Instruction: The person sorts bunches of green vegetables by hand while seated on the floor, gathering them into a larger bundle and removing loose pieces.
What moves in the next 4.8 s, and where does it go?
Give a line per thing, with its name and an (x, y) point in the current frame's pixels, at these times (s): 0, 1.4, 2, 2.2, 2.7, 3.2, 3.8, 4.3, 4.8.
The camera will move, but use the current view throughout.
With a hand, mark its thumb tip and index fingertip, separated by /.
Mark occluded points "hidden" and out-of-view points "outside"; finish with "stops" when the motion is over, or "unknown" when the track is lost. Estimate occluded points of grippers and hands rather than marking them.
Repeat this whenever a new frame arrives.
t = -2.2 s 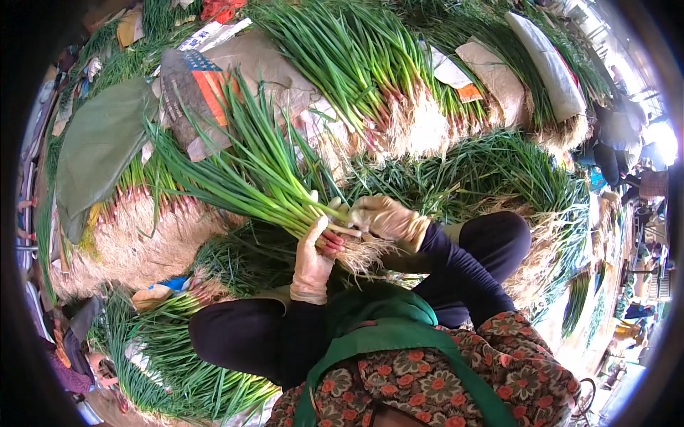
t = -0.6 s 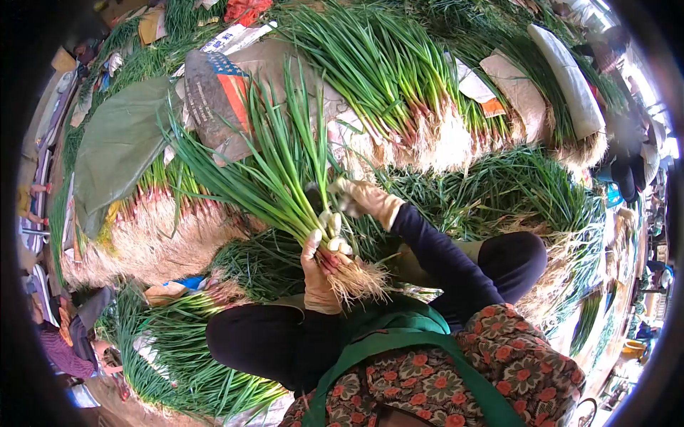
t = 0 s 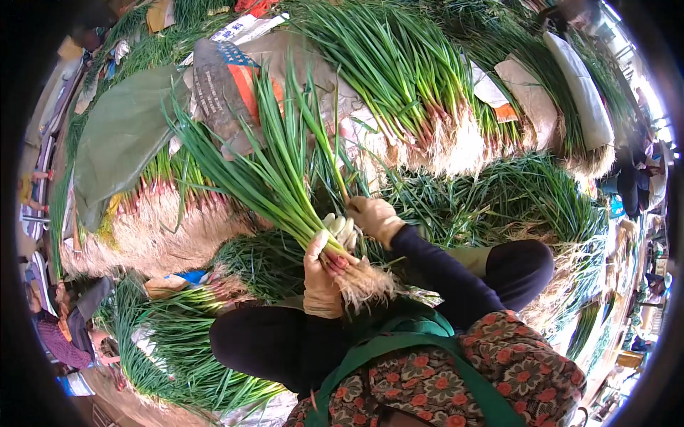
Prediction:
large bunch of green onions: (283, 203) (310, 191) (310, 201) (308, 191) (304, 187) (304, 192) (305, 192) (314, 190) (316, 196)
green onion stalk: hidden hidden hidden hidden hidden (395, 100) (493, 107) hidden hidden
green onion stalk: hidden hidden hidden hidden hidden hidden (399, 109) (399, 109) (359, 166)
left hand: (320, 232)/(334, 219) (336, 227)/(355, 213) (338, 234)/(359, 230) (325, 235)/(349, 238) (341, 228)/(358, 216) (332, 236)/(348, 222) (339, 236)/(355, 223) (346, 227)/(364, 213) (346, 227)/(367, 218)
right hand: (347, 214)/(350, 210) (374, 233)/(368, 223) (354, 205)/(355, 213) (375, 229)/(379, 227) (399, 185)/(396, 176) (407, 157)/(415, 145) (504, 145)/(499, 132) (474, 179)/(463, 178) (384, 254)/(372, 251)

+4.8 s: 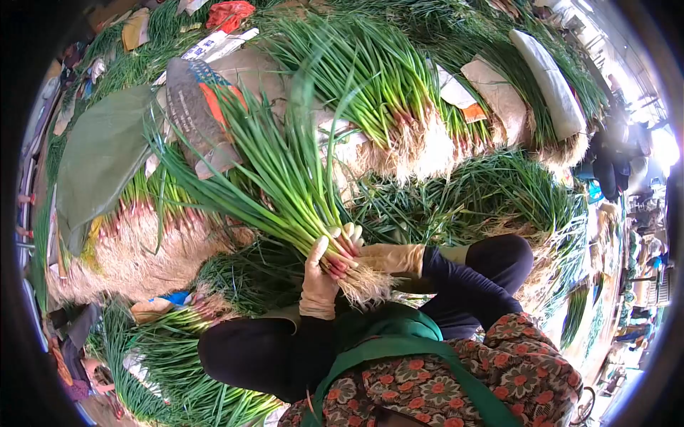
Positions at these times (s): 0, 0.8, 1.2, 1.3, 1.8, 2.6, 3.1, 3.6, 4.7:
large bunch of green onions: (289, 208) (291, 203) (260, 201) (262, 197) (283, 202) (291, 209) (300, 205) (304, 208) (271, 206)
thin green onion stalk: hidden hidden hidden hidden (358, 166) (325, 175) (473, 106) hidden hidden
left hand: (321, 237)/(340, 227) (337, 238)/(349, 252) (294, 246)/(312, 224) (296, 240)/(310, 218) (319, 234)/(340, 227) (320, 244)/(334, 251) (329, 252)/(350, 233) (304, 261)/(321, 250) (296, 253)/(317, 224)
right hand: (361, 261)/(349, 259) (333, 209)/(335, 207) (379, 179)/(381, 169) (384, 147)/(396, 141) (357, 226)/(359, 222) (335, 219)/(340, 222) (507, 144)/(508, 140) (540, 203)/(537, 197) (313, 223)/(314, 214)

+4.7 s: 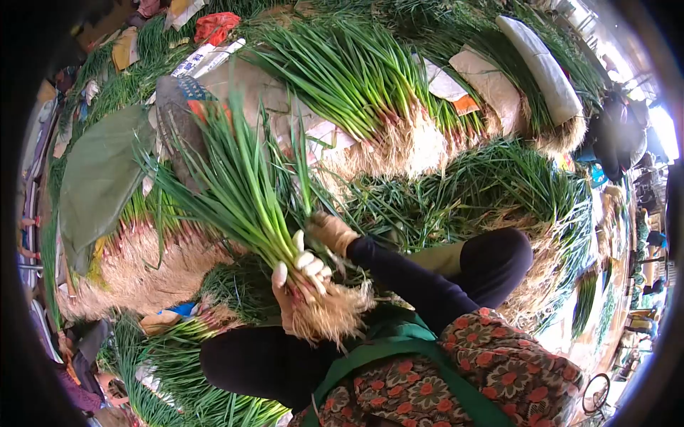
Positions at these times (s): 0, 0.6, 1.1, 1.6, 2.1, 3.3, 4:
large bunch of green onions: (254, 219) (258, 208) (276, 216) (268, 222) (233, 214) (260, 221) (263, 221)
thin green onion stalk: hidden hidden hidden hidden (319, 100) (334, 161) (534, 98)
left hand: (281, 262)/(301, 233) (298, 247)/(311, 230) (308, 247)/(326, 240) (306, 257)/(323, 246) (271, 255)/(291, 227) (299, 245)/(313, 230) (302, 259)/(317, 243)
right hand: (305, 230)/(307, 221) (341, 162)/(345, 159) (351, 271)/(339, 266) (330, 210)/(328, 213) (341, 130)/(344, 130) (338, 220)/(349, 216) (571, 170)/(561, 155)

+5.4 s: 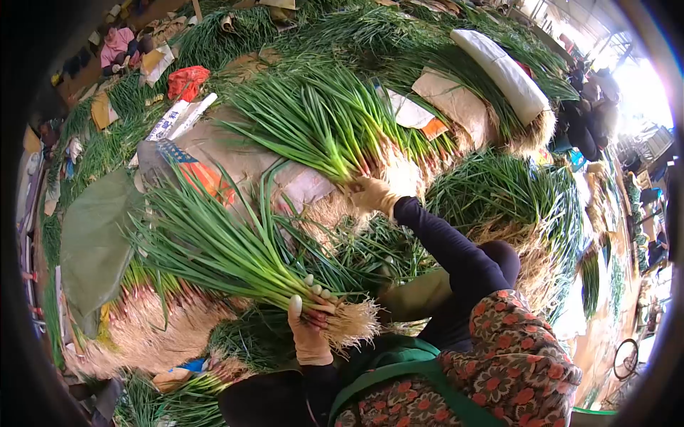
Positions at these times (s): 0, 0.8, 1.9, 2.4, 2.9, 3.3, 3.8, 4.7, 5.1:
large bunch of green onions: (246, 267) (262, 280) (258, 269) (280, 260) (259, 260) (259, 257) (268, 266) (264, 274) (272, 271)
left hand: (294, 299)/(309, 280) (297, 309)/(324, 298) (291, 304)/(320, 290) (317, 298)/(334, 295) (295, 307)/(316, 276) (302, 296)/(325, 276) (298, 300)/(321, 286) (287, 308)/(314, 289) (306, 303)/(333, 294)
right hand: (349, 197)/(345, 186) (319, 272)/(322, 270) (343, 211)/(337, 195) (317, 261)/(314, 261) (361, 209)/(358, 202) (346, 199)/(350, 193) (318, 261)/(317, 271) (328, 238)/(321, 245) (337, 236)/(331, 237)

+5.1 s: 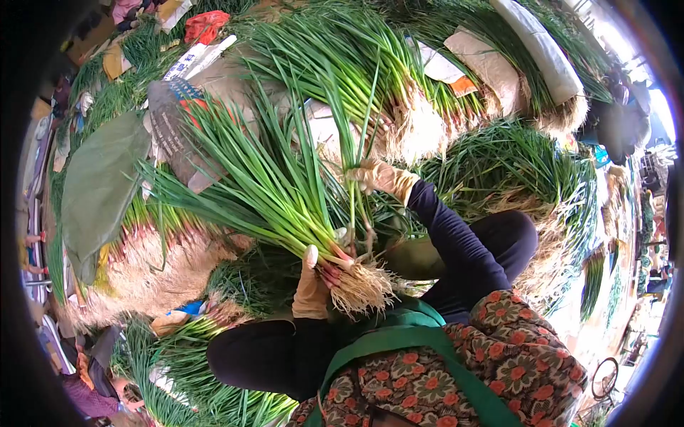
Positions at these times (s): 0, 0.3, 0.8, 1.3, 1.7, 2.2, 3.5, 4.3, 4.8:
large bunch of green onions: (276, 208) (280, 207) (245, 203) (254, 195) (262, 201) (261, 207) (259, 211) (267, 209) (261, 206)
green onion stalk: (349, 160) (320, 179) hidden hidden hidden hidden hidden hidden hidden
thin green onion stalk: (363, 139) (464, 135) (574, 146) hidden hidden hidden hidden hidden hidden
green onion stalk: hidden hidden hidden (352, 85) (300, 145) (292, 157) (287, 151) hidden hidden
left hand: (308, 245)/(338, 239) (313, 243)/(339, 235) (287, 251)/(311, 226) (284, 247)/(316, 224) (302, 237)/(326, 222) (285, 247)/(320, 224) (284, 252)/(325, 223) (289, 251)/(325, 224) (285, 247)/(326, 220)
right hand: (350, 176)/(344, 178) (329, 208)/(327, 202) (559, 180)/(566, 176) (365, 133)/(368, 130) (353, 240)/(346, 235) (358, 222)/(365, 222) (387, 175)/(384, 170) (323, 179)/(320, 170) (351, 139)/(364, 122)

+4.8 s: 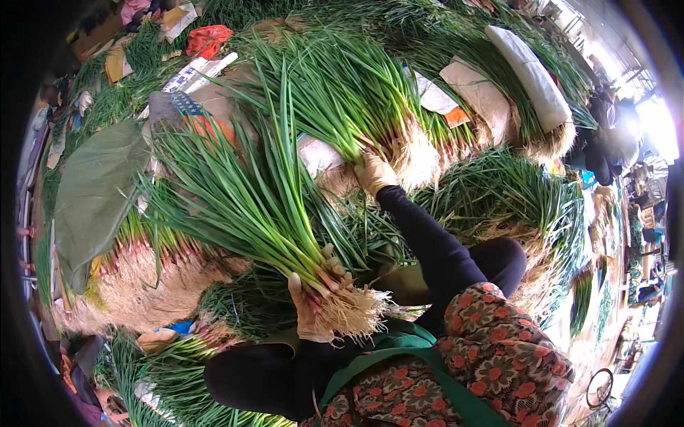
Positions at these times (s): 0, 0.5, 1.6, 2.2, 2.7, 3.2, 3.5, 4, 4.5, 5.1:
green onion stalk: (337, 133) (351, 168) hidden hidden hidden hidden hidden hidden hidden hidden
thin green onion stalk: hidden hidden (326, 140) (389, 93) (550, 208) hidden hidden hidden hidden hidden
green onion stalk: hidden hidden hidden (341, 173) (341, 173) (333, 171) (330, 193) (315, 197) (309, 191) hidden
left hand: (291, 274)/(330, 249) (303, 270)/(326, 255) (294, 269)/(326, 246) (293, 270)/(328, 245) (294, 274)/(328, 245) (294, 273)/(330, 249) (308, 265)/(342, 261) (283, 286)/(318, 255) (294, 263)/(319, 239) (273, 282)/(311, 254)
right hand: (351, 169)/(363, 152) (358, 210)/(354, 209) (343, 186)/(340, 175) (420, 127)/(414, 124) (547, 238)/(553, 231) (359, 199)/(364, 186) (333, 224)/(328, 223) (362, 253)/(365, 254) (350, 206)/(352, 199) (316, 240)/(315, 251)

